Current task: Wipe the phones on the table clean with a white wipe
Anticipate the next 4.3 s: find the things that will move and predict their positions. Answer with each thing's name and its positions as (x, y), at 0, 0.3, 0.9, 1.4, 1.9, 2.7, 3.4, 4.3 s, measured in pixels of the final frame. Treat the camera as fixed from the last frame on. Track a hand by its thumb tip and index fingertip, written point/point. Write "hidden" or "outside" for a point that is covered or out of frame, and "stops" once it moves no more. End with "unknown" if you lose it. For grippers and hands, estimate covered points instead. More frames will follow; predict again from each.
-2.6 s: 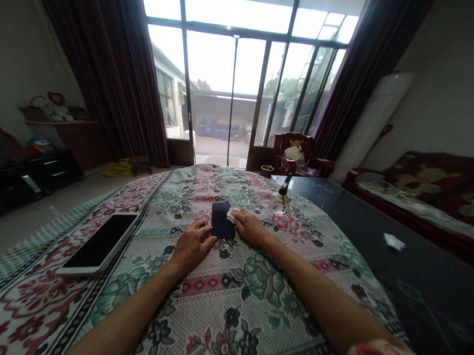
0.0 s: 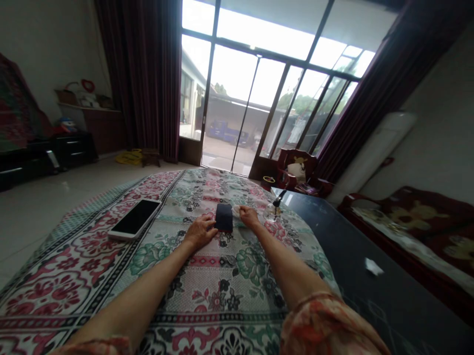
white wipe: (227, 213) (226, 212) (230, 208) (221, 207) (220, 218) (223, 225) (224, 222) (219, 217)

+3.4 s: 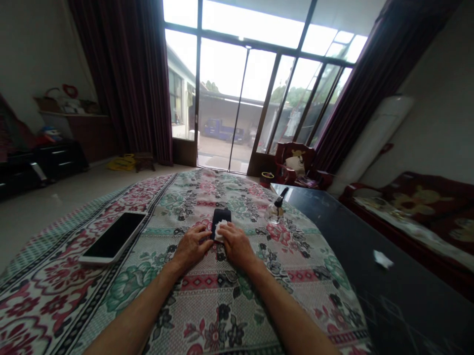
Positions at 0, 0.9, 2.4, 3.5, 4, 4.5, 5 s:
dark smartphone with red back: (221, 222) (222, 218) (219, 227) (215, 231) (216, 230) (213, 229) (211, 226)
white wipe: (220, 231) (215, 225) (217, 213) (227, 218) (229, 219) (227, 220) (220, 221)
left hand: (211, 241)/(213, 234) (211, 240)/(215, 237) (212, 239)/(215, 236) (199, 235)/(204, 231) (214, 248)/(205, 228) (212, 246)/(203, 230) (210, 241)/(198, 231)
right hand: (226, 238)/(216, 233) (216, 232)/(210, 231) (218, 218)/(213, 221) (230, 219)/(226, 220) (232, 222)/(227, 220) (230, 222)/(225, 220) (223, 225)/(217, 222)

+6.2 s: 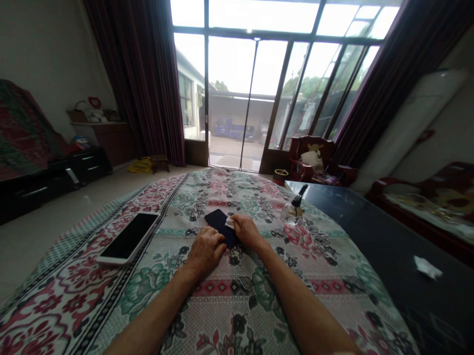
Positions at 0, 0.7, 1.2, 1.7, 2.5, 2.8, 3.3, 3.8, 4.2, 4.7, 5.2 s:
dark smartphone with red back: (221, 226) (229, 230) (224, 230) (219, 218) (219, 222) (213, 217) (217, 222) (213, 219) stops
white wipe: (230, 223) (243, 216) (241, 216) (238, 212) (237, 221) (230, 219) (236, 225) (235, 232) (238, 226) (235, 235) (235, 234)
left hand: (224, 243)/(225, 244) (232, 251)/(241, 222) (231, 248)/(234, 224) (226, 227)/(228, 212) (228, 232)/(229, 218) (222, 225)/(223, 211) (225, 231)/(227, 217) (221, 229)/(225, 214) stops
right hand: (234, 221)/(228, 221) (250, 215)/(243, 212) (247, 216)/(241, 213) (241, 210)/(235, 209) (235, 212)/(230, 215) (229, 215)/(226, 216) (233, 212)/(230, 215) (230, 213)/(228, 216) (238, 207)/(235, 212) (231, 214)/(228, 217) (228, 215)/(226, 221)

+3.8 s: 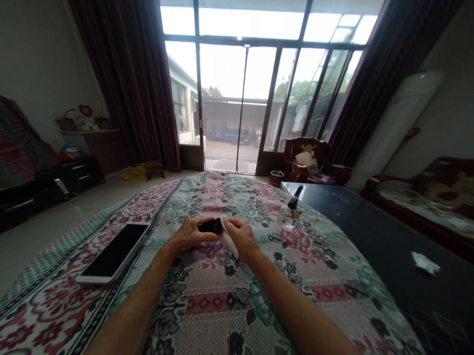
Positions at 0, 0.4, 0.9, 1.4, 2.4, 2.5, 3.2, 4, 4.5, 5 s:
dark smartphone with red back: (207, 227) (207, 228) (207, 226) (205, 226) (213, 233) (211, 234) (210, 237) (210, 239) (212, 233) (216, 232)
white wipe: (230, 240) (232, 232) (230, 242) (230, 242) (237, 235) (238, 236) (237, 238) (242, 233) (241, 236) (233, 238)
left hand: (215, 236)/(219, 221) (213, 236)/(217, 221) (215, 234)/(219, 221) (213, 235)/(217, 220) (219, 242)/(213, 224) (206, 245)/(208, 228) (197, 241)/(210, 220) (217, 260)/(230, 232) (219, 244)/(222, 230) (224, 242)/(225, 227)
right hand: (223, 219)/(222, 223) (232, 212)/(230, 217) (224, 220)/(222, 224) (222, 222)/(220, 227) (234, 215)/(235, 221) (232, 221)/(234, 226) (230, 223)/(232, 230) (238, 219)/(238, 224) (232, 217)/(233, 223) (226, 225)/(229, 227)

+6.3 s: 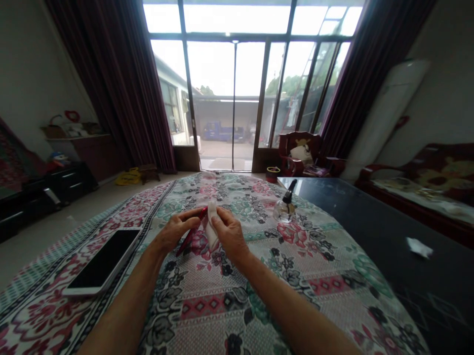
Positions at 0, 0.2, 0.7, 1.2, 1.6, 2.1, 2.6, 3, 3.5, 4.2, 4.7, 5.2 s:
dark smartphone with red back: (193, 224) (193, 228) (194, 229) (194, 228) (193, 227) (198, 229) (199, 227) (204, 226) stops
white wipe: (212, 226) (204, 229) (209, 222) (202, 222) (210, 216) (209, 218) (207, 222) (214, 217) (209, 222) (210, 218) (209, 221) (229, 218)
right hand: (211, 215)/(209, 208) (204, 225)/(198, 213) (214, 215)/(206, 206) (207, 228)/(195, 217) (218, 215)/(208, 206) (215, 218)/(204, 209) (214, 222)/(204, 214) (219, 218)/(210, 210) (215, 218)/(205, 210) (218, 215)/(209, 205) (215, 218)/(204, 209) (233, 215)/(223, 210)

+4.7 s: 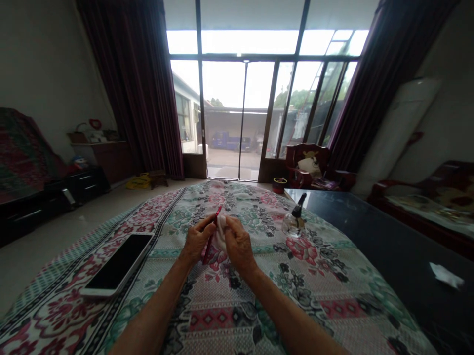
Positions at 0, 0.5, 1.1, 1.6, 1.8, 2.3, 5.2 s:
dark smartphone with red back: (212, 235) (212, 233) (220, 251) (220, 251) (215, 253) (215, 254) (269, 230)
white wipe: (221, 231) (238, 229) (249, 238) (253, 298) (251, 306) (247, 336) (247, 336)
left hand: (216, 224)/(216, 215) (222, 231)/(220, 217) (229, 249)/(230, 234) (203, 245)/(210, 243) (195, 248)/(203, 241) (192, 250)/(201, 241) (272, 241)/(271, 233)
right hand: (226, 229)/(216, 219) (242, 226)/(233, 220) (252, 232)/(241, 226) (246, 274)/(237, 276) (241, 286)/(231, 284) (232, 269)/(231, 267) (278, 247)/(274, 229)

